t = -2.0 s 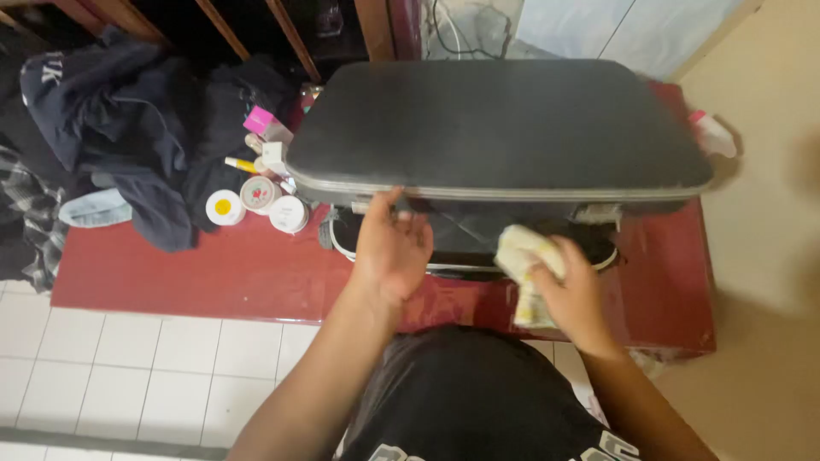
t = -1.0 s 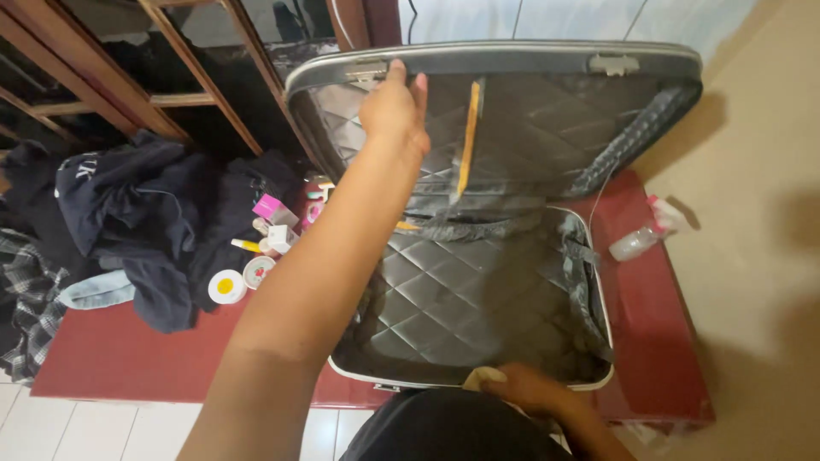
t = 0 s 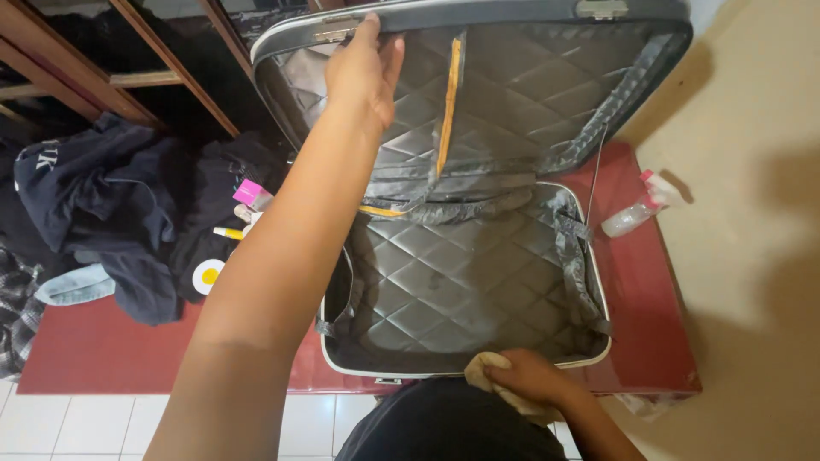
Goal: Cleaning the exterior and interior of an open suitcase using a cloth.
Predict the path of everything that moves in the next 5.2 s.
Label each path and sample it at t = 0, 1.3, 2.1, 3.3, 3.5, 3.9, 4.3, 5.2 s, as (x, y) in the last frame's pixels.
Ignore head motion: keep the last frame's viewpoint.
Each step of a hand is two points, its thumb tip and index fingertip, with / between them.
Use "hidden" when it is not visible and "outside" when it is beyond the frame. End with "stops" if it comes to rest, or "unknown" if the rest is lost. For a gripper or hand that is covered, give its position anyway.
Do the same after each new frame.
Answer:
dark gray suitcase with quilted lining: (468, 195) (461, 194) (461, 194) (441, 208) (439, 209) (439, 207) (439, 211) (446, 236)
pale yellow cloth: (505, 384) (505, 378) (496, 378) (573, 262) (569, 256) (575, 264) (582, 265) (472, 285)
left hand: (370, 15)/(375, 26) (478, 180)/(436, 129) (321, 215)/(316, 182) (315, 174)/(308, 185) (319, 179)/(310, 191) (318, 175)/(310, 189) (317, 178)/(309, 186) (398, 327)/(385, 268)
right hand: (489, 374)/(494, 378) (488, 366)/(485, 366) (478, 374)/(483, 377) (570, 229)/(570, 227) (559, 223)/(563, 225) (575, 226)/(571, 229) (590, 229)/(591, 230) (430, 287)/(447, 263)

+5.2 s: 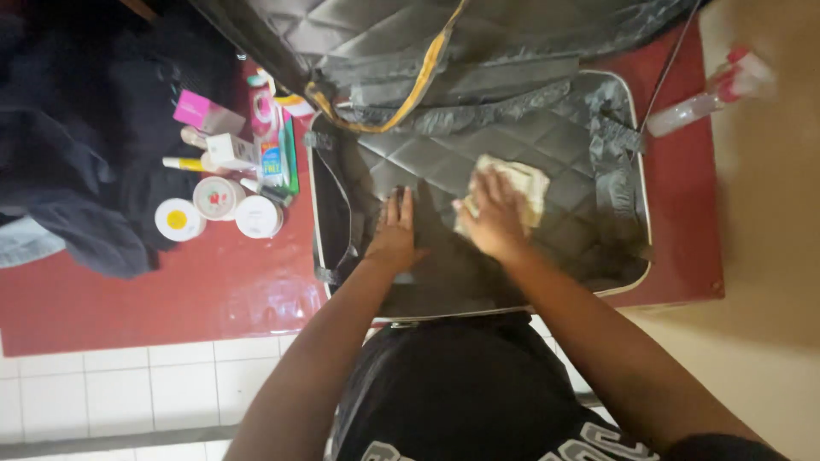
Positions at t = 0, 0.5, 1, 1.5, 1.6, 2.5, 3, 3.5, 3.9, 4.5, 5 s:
pale yellow cloth: (506, 196) (531, 205) (508, 201) (471, 225) (471, 225) (471, 225) (471, 225) (471, 225) (471, 225) (547, 179) (540, 192)
left hand: (427, 253)/(404, 188) (433, 276)/(398, 198) (426, 277)/(394, 200) (428, 277)/(397, 201) (429, 277)/(396, 201) (429, 278)/(399, 204) (374, 125)/(375, 126) (349, 118)/(351, 118) (351, 111)/(355, 114) (420, 255)/(369, 197) (418, 282)/(368, 203)
right hand: (459, 205)/(476, 174) (492, 209)/(519, 176) (493, 192)/(514, 161) (459, 164)/(464, 140) (456, 174)/(459, 161) (480, 118)/(481, 107) (532, 125)/(531, 107) (554, 77)/(561, 74) (548, 86)/(563, 76) (457, 228)/(460, 196) (443, 246)/(435, 213)

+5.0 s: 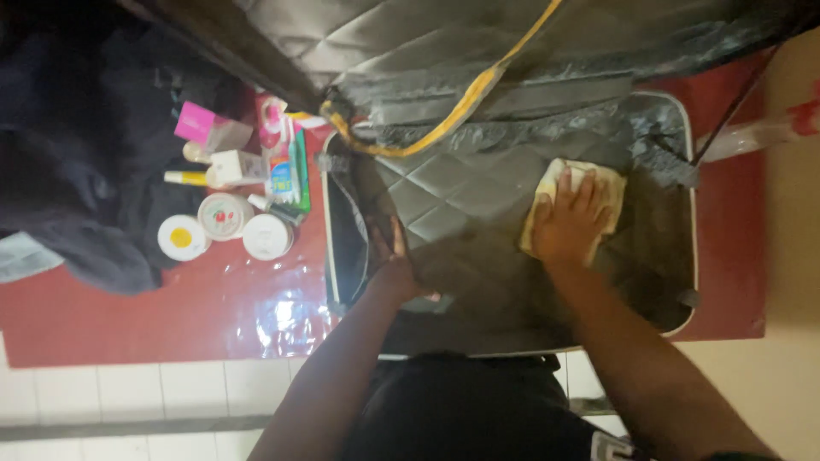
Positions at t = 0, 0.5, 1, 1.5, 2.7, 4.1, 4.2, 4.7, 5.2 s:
pale yellow cloth: (574, 207) (581, 204) (510, 216) (453, 225) (526, 232) (598, 198) (590, 199) (561, 210) (471, 261)
left hand: (441, 300)/(388, 214) (436, 277)/(405, 227) (426, 319)/(397, 265) (420, 311)/(408, 283) (448, 317)/(442, 244) (442, 332)/(439, 246) (442, 330)/(438, 244) (442, 335)/(427, 268) (432, 327)/(411, 328)
right hand: (467, 262)/(460, 228) (547, 201)/(566, 167) (481, 228)/(483, 194) (437, 246)/(422, 216) (507, 258)/(503, 225) (545, 201)/(567, 167) (565, 197)/(595, 168) (530, 223)/(546, 185) (479, 270)/(463, 239)

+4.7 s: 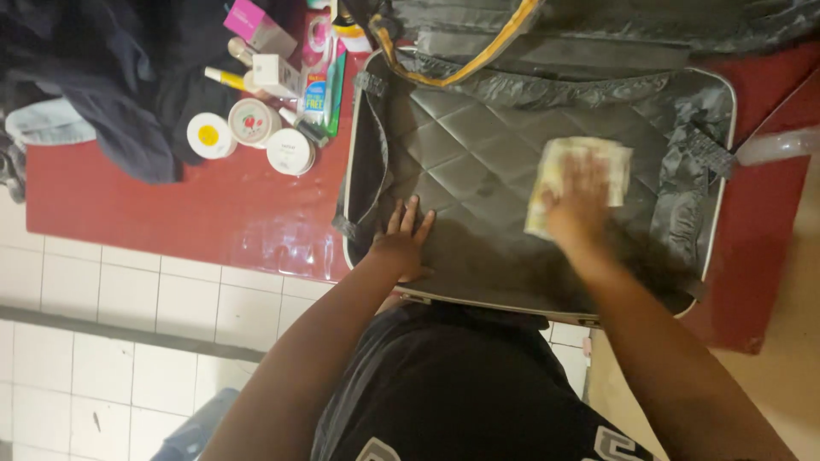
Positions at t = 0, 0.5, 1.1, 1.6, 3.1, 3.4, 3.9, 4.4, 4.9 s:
pale yellow cloth: (578, 184) (477, 219) (436, 186) (541, 185) (613, 230) (509, 222) (548, 246) (494, 240) (511, 243)
left hand: (433, 278)/(432, 212) (425, 261)/(405, 261) (409, 266)/(402, 255) (425, 262)/(414, 234) (439, 189)/(448, 207) (439, 189)/(449, 211) (437, 187)/(448, 207) (401, 167)/(422, 164) (444, 232)/(450, 251)
right hand: (544, 190)/(570, 153) (483, 227)/(474, 192) (431, 210)/(410, 184) (521, 211)/(514, 171) (558, 239)/(573, 196) (487, 246)/(484, 205) (535, 249)/(540, 217) (479, 267)/(475, 233) (509, 277)/(500, 248)

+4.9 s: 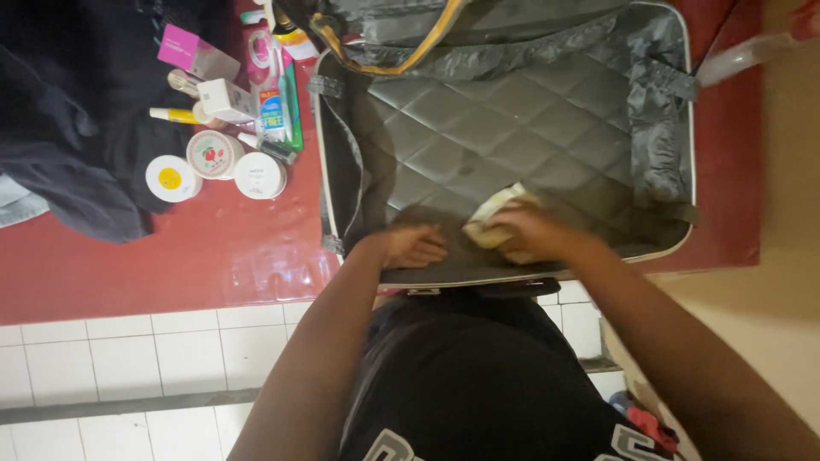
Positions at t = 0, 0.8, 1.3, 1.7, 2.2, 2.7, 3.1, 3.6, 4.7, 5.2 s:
pale yellow cloth: (502, 220) (569, 167) (575, 117) (487, 144) (467, 133) (385, 153) (428, 157) (421, 185) (358, 210) (423, 281)
left hand: (434, 226)/(445, 243) (455, 212)/(436, 139) (453, 217)/(433, 147) (452, 214)/(413, 149) (451, 218)/(404, 164) (408, 250)/(398, 251) (418, 250)/(407, 253) (375, 226)/(351, 176) (305, 226)/(265, 205) (309, 229)/(280, 212)
right hand: (509, 254)/(492, 228) (548, 177)/(553, 153) (539, 129)/(553, 89) (462, 172)/(455, 137) (436, 162)/(433, 122) (372, 188)/(367, 155) (407, 190)/(398, 147) (408, 200)/(400, 170) (358, 227)/(360, 208) (411, 283)/(405, 276)

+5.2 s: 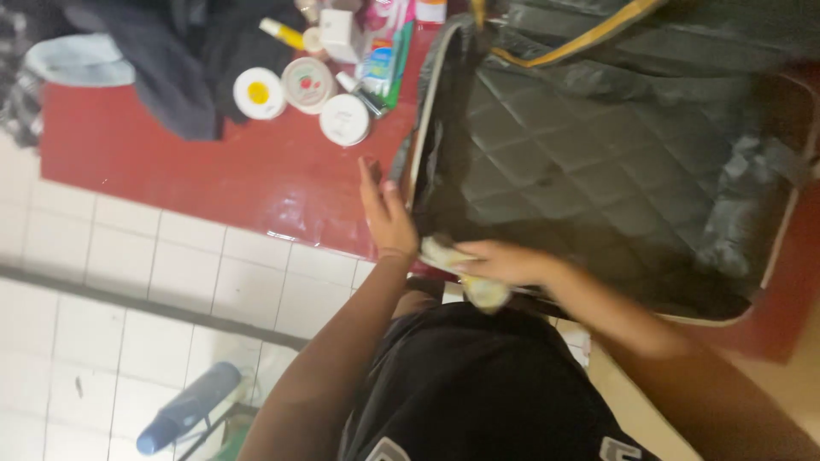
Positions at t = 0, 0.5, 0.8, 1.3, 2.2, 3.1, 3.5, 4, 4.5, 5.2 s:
pale yellow cloth: (468, 271) (525, 287) (473, 282) (482, 278) (539, 289) (700, 290) (711, 288) (748, 298) (727, 246) (731, 280)
left hand: (386, 184)/(361, 157) (404, 191)/(375, 170) (405, 192)/(380, 171) (411, 196)/(384, 169) (516, 229)/(509, 215) (532, 225)/(517, 218) (537, 228)/(518, 220) (660, 324)/(637, 304) (667, 335)/(663, 316) (669, 327)/(660, 310)
right hand: (457, 269)/(449, 261) (494, 272)/(498, 276) (442, 275)/(438, 266) (453, 277)/(450, 262) (515, 279)/(519, 286) (647, 277)/(663, 293) (677, 295)/(686, 304) (722, 294)/(714, 287) (733, 263)/(730, 250) (732, 299)/(709, 289)

